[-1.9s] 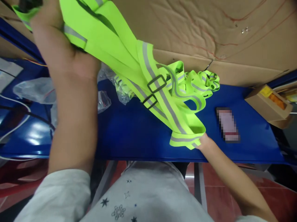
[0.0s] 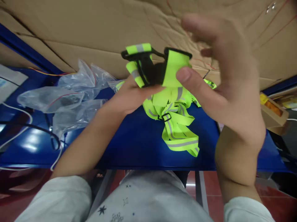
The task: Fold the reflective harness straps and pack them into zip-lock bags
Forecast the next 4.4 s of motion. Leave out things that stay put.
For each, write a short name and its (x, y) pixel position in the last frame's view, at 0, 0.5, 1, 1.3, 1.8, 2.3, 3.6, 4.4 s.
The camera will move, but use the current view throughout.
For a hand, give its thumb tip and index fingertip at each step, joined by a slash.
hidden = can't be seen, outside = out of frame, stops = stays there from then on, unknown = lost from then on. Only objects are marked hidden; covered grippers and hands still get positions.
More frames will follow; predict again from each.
neon green reflective harness: (168, 96) (168, 101) (170, 101) (172, 100) (166, 110) (170, 104) (164, 98) (170, 97)
left hand: (168, 87)/(168, 69) (170, 92)/(172, 82) (176, 104)/(178, 91) (185, 107)/(185, 110) (177, 119)/(177, 120) (181, 118)/(187, 113) (176, 107)/(176, 95) (178, 106)/(176, 97)
right hand: (181, 72)/(173, 33) (164, 95)/(160, 65) (170, 81)/(164, 73) (178, 67)/(180, 73) (160, 105)/(155, 80) (171, 85)/(175, 92) (161, 88)/(163, 79) (173, 71)/(170, 76)

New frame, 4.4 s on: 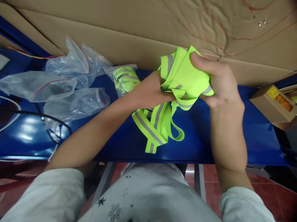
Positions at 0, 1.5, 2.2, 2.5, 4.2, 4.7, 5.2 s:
neon green reflective harness: (179, 86) (187, 78) (179, 91) (174, 84) (183, 83) (176, 67) (177, 115)
left hand: (187, 98)/(185, 87) (191, 115)/(195, 105) (190, 109)/(191, 108) (188, 114)/(184, 104) (181, 97)/(190, 59) (180, 70)/(171, 66) (170, 118)/(172, 100)
right hand: (187, 51)/(180, 60) (182, 67)/(186, 49) (179, 64)/(181, 78) (167, 99)/(158, 60) (178, 59)/(169, 67) (187, 42)/(165, 67) (170, 122)/(172, 114)

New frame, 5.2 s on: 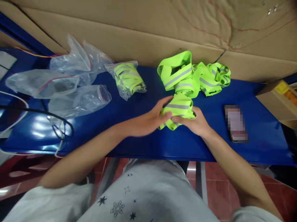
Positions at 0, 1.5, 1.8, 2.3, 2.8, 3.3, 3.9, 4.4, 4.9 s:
neon green reflective harness: (178, 111) (186, 120) (185, 120) (182, 120) (181, 108) (179, 109) (176, 110) (170, 114) (142, 115)
clear zip-lock bag: (79, 102) (150, 121) (146, 132) (144, 129) (145, 119) (146, 119) (141, 114) (152, 107) (146, 115)
left hand: (171, 115)/(173, 96) (157, 127)/(169, 103) (171, 132)/(179, 102) (175, 135)/(178, 103) (174, 125)/(183, 98) (176, 122)/(179, 93) (176, 122)/(180, 94) (175, 112)/(186, 101) (180, 131)/(197, 129)
right hand: (171, 119)/(173, 110) (180, 130)/(181, 120) (178, 129)/(181, 120) (180, 128)/(181, 121) (174, 108)/(179, 102) (169, 116)/(172, 104) (176, 118)/(180, 113) (174, 123)/(167, 121) unknown

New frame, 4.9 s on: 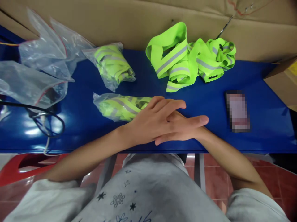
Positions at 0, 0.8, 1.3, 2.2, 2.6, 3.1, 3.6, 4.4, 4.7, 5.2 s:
neon green reflective harness: (128, 108) (152, 112) (142, 123) (157, 130) (156, 128) (154, 133) (147, 136) (147, 135) (144, 133) (143, 128)
clear zip-lock bag: (124, 108) (153, 113) (143, 124) (158, 129) (156, 128) (154, 132) (148, 133) (147, 133) (144, 132) (145, 125)
left hand: (173, 124)/(192, 121) (166, 104)/(168, 94) (154, 95)/(158, 105) (152, 109)/(168, 103) (157, 106)/(168, 101) (160, 105)/(170, 103) (161, 105)/(167, 105) (164, 114)/(162, 106) (162, 115)/(163, 107) (154, 100)/(159, 105)

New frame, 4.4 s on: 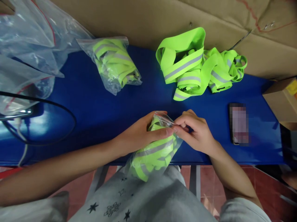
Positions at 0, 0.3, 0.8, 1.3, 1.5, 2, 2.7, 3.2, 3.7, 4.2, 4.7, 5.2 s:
neon green reflective harness: (154, 150) (152, 148) (151, 144) (150, 147) (148, 152) (155, 144) (152, 136) (155, 138) (152, 136) (153, 139) (154, 145) (155, 149)
clear zip-lock bag: (154, 148) (152, 147) (153, 140) (154, 143) (153, 147) (155, 140) (154, 131) (155, 136) (154, 133) (155, 136) (155, 142) (155, 146)
left hand: (176, 130)/(169, 115) (174, 130)/(170, 117) (166, 113)/(168, 116) (171, 113)/(174, 120) (173, 116)/(174, 125) (169, 119)/(170, 119) (165, 114)/(168, 113) (163, 113)/(165, 111) (161, 107)/(164, 110) (162, 110)/(167, 111) (165, 112)/(169, 113) (167, 117)/(169, 114)
right hand: (170, 129)/(176, 131) (171, 129)/(174, 129) (176, 136)/(188, 136) (176, 157)/(161, 119) (165, 157)/(159, 135) (178, 132)/(182, 131) (180, 133)/(192, 129) (180, 130)/(182, 121) (179, 136)/(182, 130) (176, 134)/(182, 131) (172, 136)/(178, 133) (170, 134)/(174, 134)

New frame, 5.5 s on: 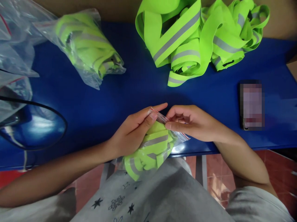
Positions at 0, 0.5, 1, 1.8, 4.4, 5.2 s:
left hand: (159, 112)/(166, 105) (157, 111)/(166, 103) (161, 114)/(168, 113) (163, 117)/(158, 125) unknown
right hand: (163, 132)/(168, 126) (166, 132)/(167, 128) (165, 131)/(168, 129) (163, 131)/(167, 127) (158, 122)/(167, 121) (159, 123)/(167, 121)

